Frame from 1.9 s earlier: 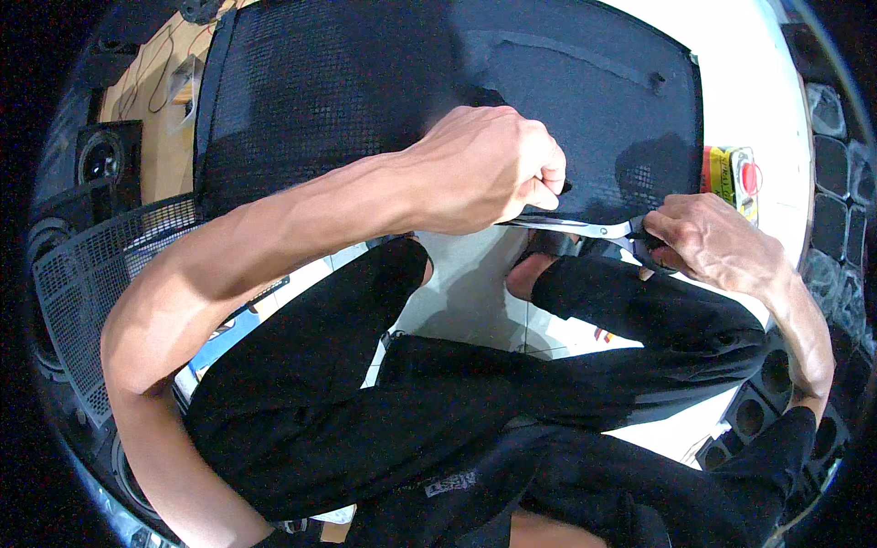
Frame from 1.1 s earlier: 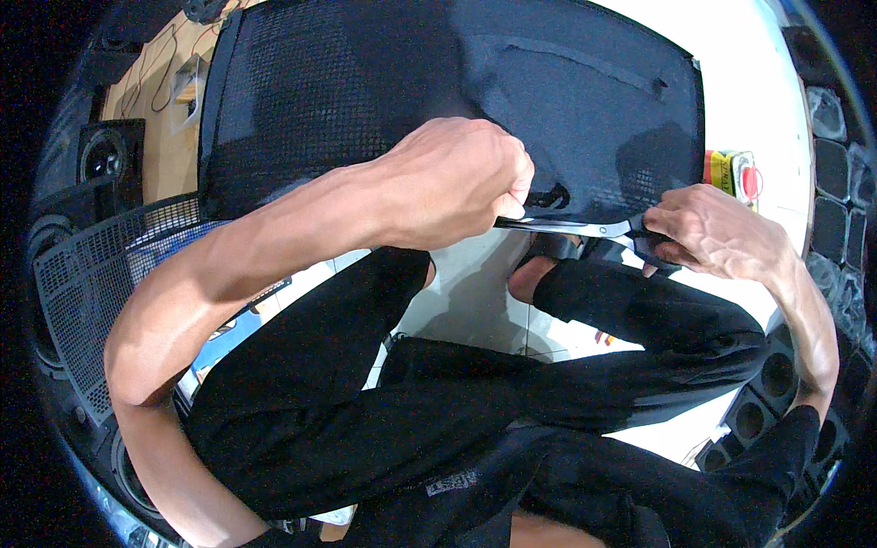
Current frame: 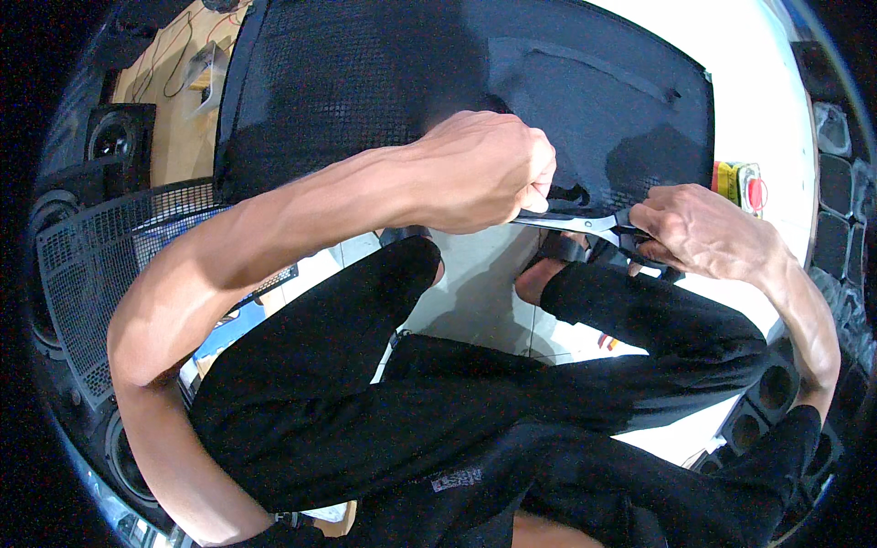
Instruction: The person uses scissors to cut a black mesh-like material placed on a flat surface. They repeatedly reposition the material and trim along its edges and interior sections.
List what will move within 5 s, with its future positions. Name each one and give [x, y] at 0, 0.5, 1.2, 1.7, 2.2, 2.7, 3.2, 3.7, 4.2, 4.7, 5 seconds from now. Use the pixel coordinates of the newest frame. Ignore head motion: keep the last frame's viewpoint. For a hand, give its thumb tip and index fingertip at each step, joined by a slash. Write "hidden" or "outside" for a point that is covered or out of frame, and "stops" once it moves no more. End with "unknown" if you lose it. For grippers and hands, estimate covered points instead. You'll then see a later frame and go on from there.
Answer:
black-handled scissors: [592, 225] [597, 226] [600, 226] [590, 225] [602, 225] [595, 224] [594, 226] [592, 228] [582, 231] [576, 224] [568, 224]
black fabric-covered mesh grille panel: [466, 88] [463, 83] [465, 83] [463, 85] [464, 83] [462, 85] [465, 85] [469, 87] [493, 90] [485, 88] [479, 86]
left hand: [531, 198]/[514, 193] [491, 199]/[478, 196] [481, 196]/[468, 196] [484, 197]/[469, 201] [484, 200]/[470, 201] [482, 198]/[469, 202] [484, 195]/[470, 202] [481, 195]/[464, 199] [486, 197]/[467, 200] [483, 195]/[471, 196] [478, 195]/[469, 196]

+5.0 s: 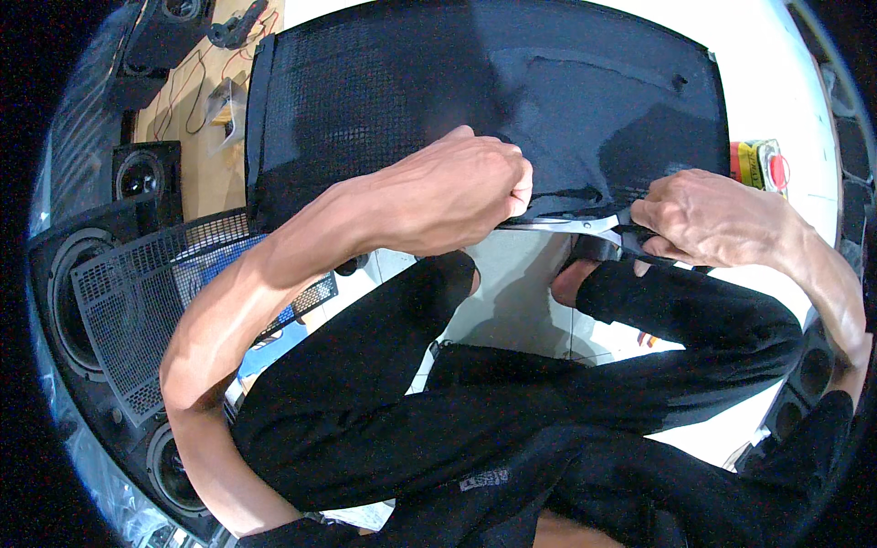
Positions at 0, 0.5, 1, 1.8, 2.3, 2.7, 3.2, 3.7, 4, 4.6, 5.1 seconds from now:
black-handled scissors: [593, 226] [591, 224] [595, 223] [594, 221] [587, 218] [580, 216] [580, 213] [584, 214] [583, 214] [568, 211] [564, 211]
black fabric-covered mesh grille panel: [489, 99] [489, 100] [481, 103] [479, 101] [473, 100] [470, 102] [454, 102] [455, 97] [452, 95] [452, 95] [444, 93]
left hand: [502, 205]/[493, 207] [508, 203]/[499, 205] [483, 207]/[470, 205] [482, 202]/[476, 199] [482, 202]/[469, 198] [492, 195]/[473, 192] [472, 205]/[461, 199] [474, 195]/[459, 186] [465, 208]/[456, 201] [468, 198]/[455, 195] [467, 195]/[463, 193]
right hand: [655, 253]/[663, 226] [648, 249]/[661, 223] [659, 246]/[667, 225] [652, 243]/[658, 220] [646, 245]/[651, 219] [636, 239]/[642, 217] [641, 235]/[644, 212] [649, 239]/[646, 213] [646, 239]/[645, 212] [626, 237]/[628, 209] [622, 234]/[630, 208]

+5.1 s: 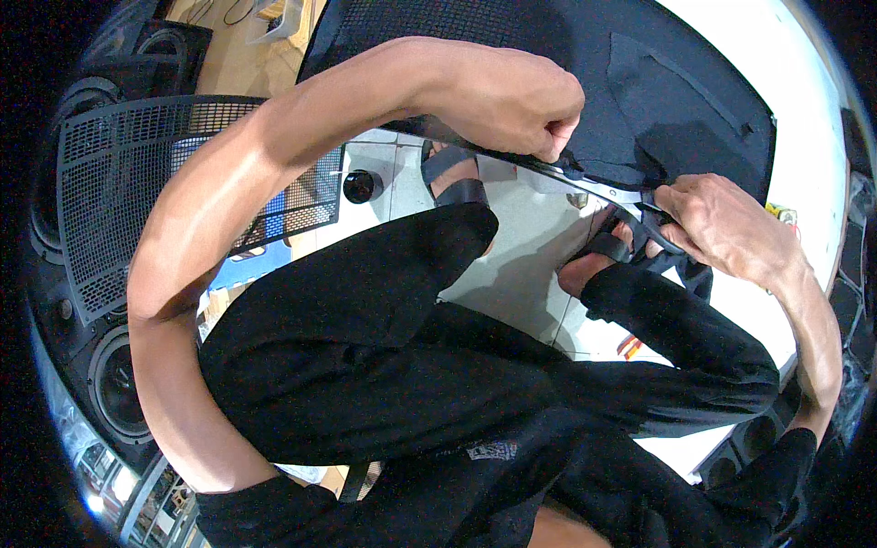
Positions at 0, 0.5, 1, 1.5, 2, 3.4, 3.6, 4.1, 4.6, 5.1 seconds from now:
black-handled scissors: [617, 196] [611, 190] [611, 192] [611, 191] [607, 187] [582, 176] [578, 174] [572, 171] [569, 166] [726, 191]
black fabric-covered mesh grille panel: [555, 47] [561, 46] [561, 43] [556, 40] [557, 36] [560, 35] [561, 36] [568, 35] [568, 35] [574, 69]
left hand: [546, 146]/[535, 145] [559, 151]/[533, 139] [549, 147]/[538, 136] [500, 146]/[495, 131] [510, 142]/[497, 130] [513, 139]/[497, 126] [515, 139]/[496, 125] [522, 137]/[501, 124] [529, 135]/[506, 123] [483, 91]/[468, 89]
right hand: [665, 234]/[676, 213] [659, 226]/[667, 203] [662, 229]/[671, 207] [660, 230]/[672, 210] [655, 227]/[667, 206] [631, 218]/[645, 196] [629, 215]/[644, 193] [622, 211]/[640, 192] [618, 203]/[637, 188] [737, 257]/[745, 254]

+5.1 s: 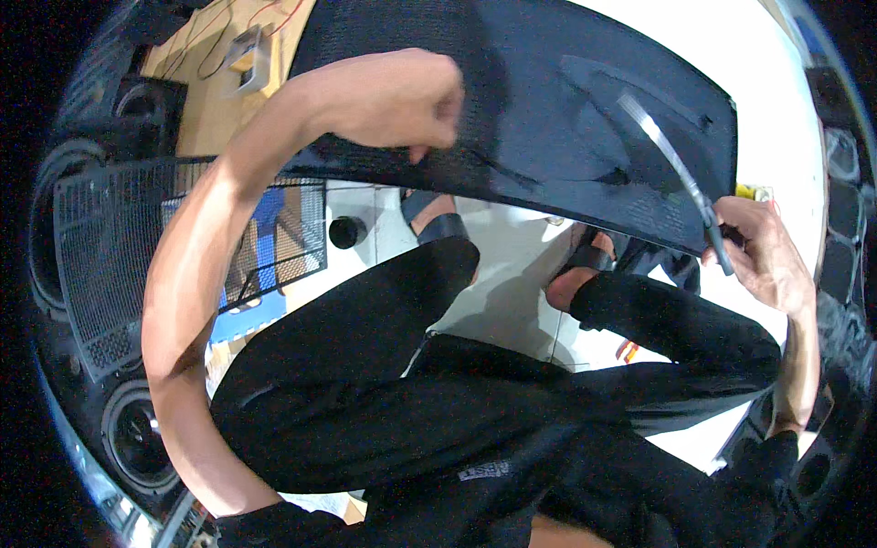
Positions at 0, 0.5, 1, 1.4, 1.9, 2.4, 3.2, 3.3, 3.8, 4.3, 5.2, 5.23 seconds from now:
black-handled scissors: [689, 184] [741, 197] [756, 198] [751, 189] [781, 210] [810, 205] [690, 205] [653, 242] [611, 232] [590, 229] [583, 225] [582, 224]
black fabric-covered mesh grille panel: [518, 96] [549, 104] [562, 104] [585, 114] [602, 127] [604, 96] [533, 109] [519, 109] [497, 113] [489, 109] stops
left hand: [437, 133]/[424, 132] [480, 228]/[500, 185] [446, 219]/[444, 203] [559, 258]/[569, 230] [653, 260]/[659, 247] [710, 217]/[699, 210] [473, 229]/[461, 210] [471, 227]/[464, 215] [469, 203]/[451, 206] [467, 204]/[456, 205] [484, 210]/[472, 205] [483, 210]/[471, 206]
right hand: [711, 247]/[719, 242] [730, 248]/[729, 253] [735, 256]/[733, 241] [727, 252]/[733, 253] [756, 247]/[760, 249] [792, 219]/[779, 225] [702, 282]/[717, 267] [693, 296]/[703, 270] [672, 262]/[663, 240] [641, 248]/[638, 251] [643, 253]/[631, 227] [644, 253]/[631, 226]

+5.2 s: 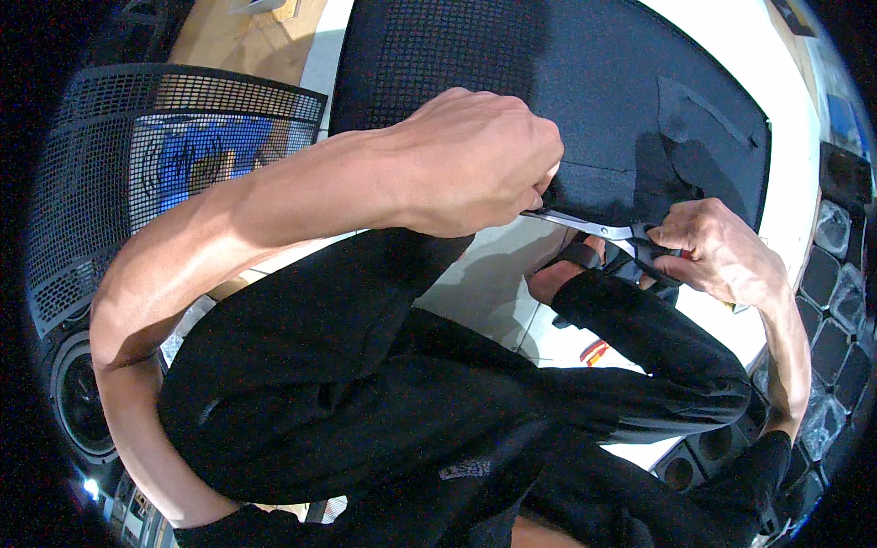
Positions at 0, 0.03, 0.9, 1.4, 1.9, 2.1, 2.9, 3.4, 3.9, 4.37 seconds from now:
black-handled scissors: [608, 232] [608, 231] [609, 233] [614, 232] [613, 217] [607, 217] [602, 216] [590, 216] [578, 213] [577, 213]
left hand: [528, 194]/[511, 185] [525, 194]/[509, 185] [525, 203]/[523, 192] [530, 191]/[515, 183] [530, 186]/[517, 183] [530, 187]/[516, 182] [533, 176]/[516, 171] [536, 169]/[517, 163] [551, 165]/[531, 160] [554, 156]/[531, 152]
right hand: [661, 275]/[655, 247] [662, 275]/[655, 247] [664, 276]/[659, 250] [667, 275]/[666, 251] [663, 251]/[674, 226] [661, 248]/[672, 227] [653, 251]/[659, 224] [642, 252]/[649, 223] [634, 246]/[643, 221] [635, 247]/[642, 223]

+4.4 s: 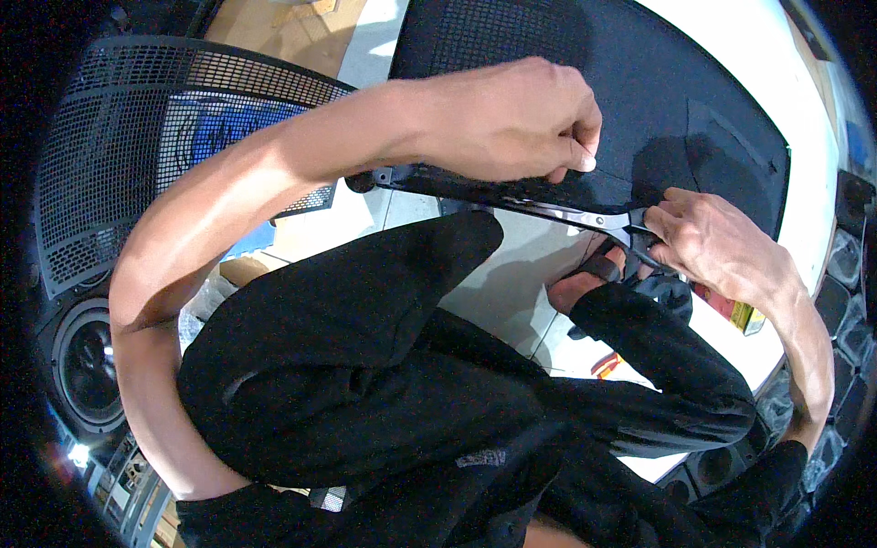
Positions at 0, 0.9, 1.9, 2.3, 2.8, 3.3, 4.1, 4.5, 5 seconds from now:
black-handled scissors: [602, 221] [601, 221] [594, 217] [596, 219] [584, 214] [583, 211] [575, 211] [575, 212] [567, 208]
black fabric-covered mesh grille panel: [600, 90] [610, 94] [623, 94] [616, 88] [631, 87] [636, 87] [619, 81] [631, 84] [631, 82]
left hand: [584, 162]/[562, 158] [495, 177]/[485, 168] [521, 178]/[506, 168] [518, 176]/[503, 162] [532, 174]/[510, 161] [546, 173]/[525, 157] [458, 183]/[451, 159] [464, 176]/[457, 160] [460, 169]/[453, 155]
right hand: [654, 257]/[662, 234] [654, 260]/[661, 232] [650, 257]/[657, 232] [654, 257]/[663, 234] [644, 254]/[655, 231] [648, 253]/[656, 235] [637, 250]/[645, 224] [643, 253]/[655, 234] [638, 245]/[645, 224]

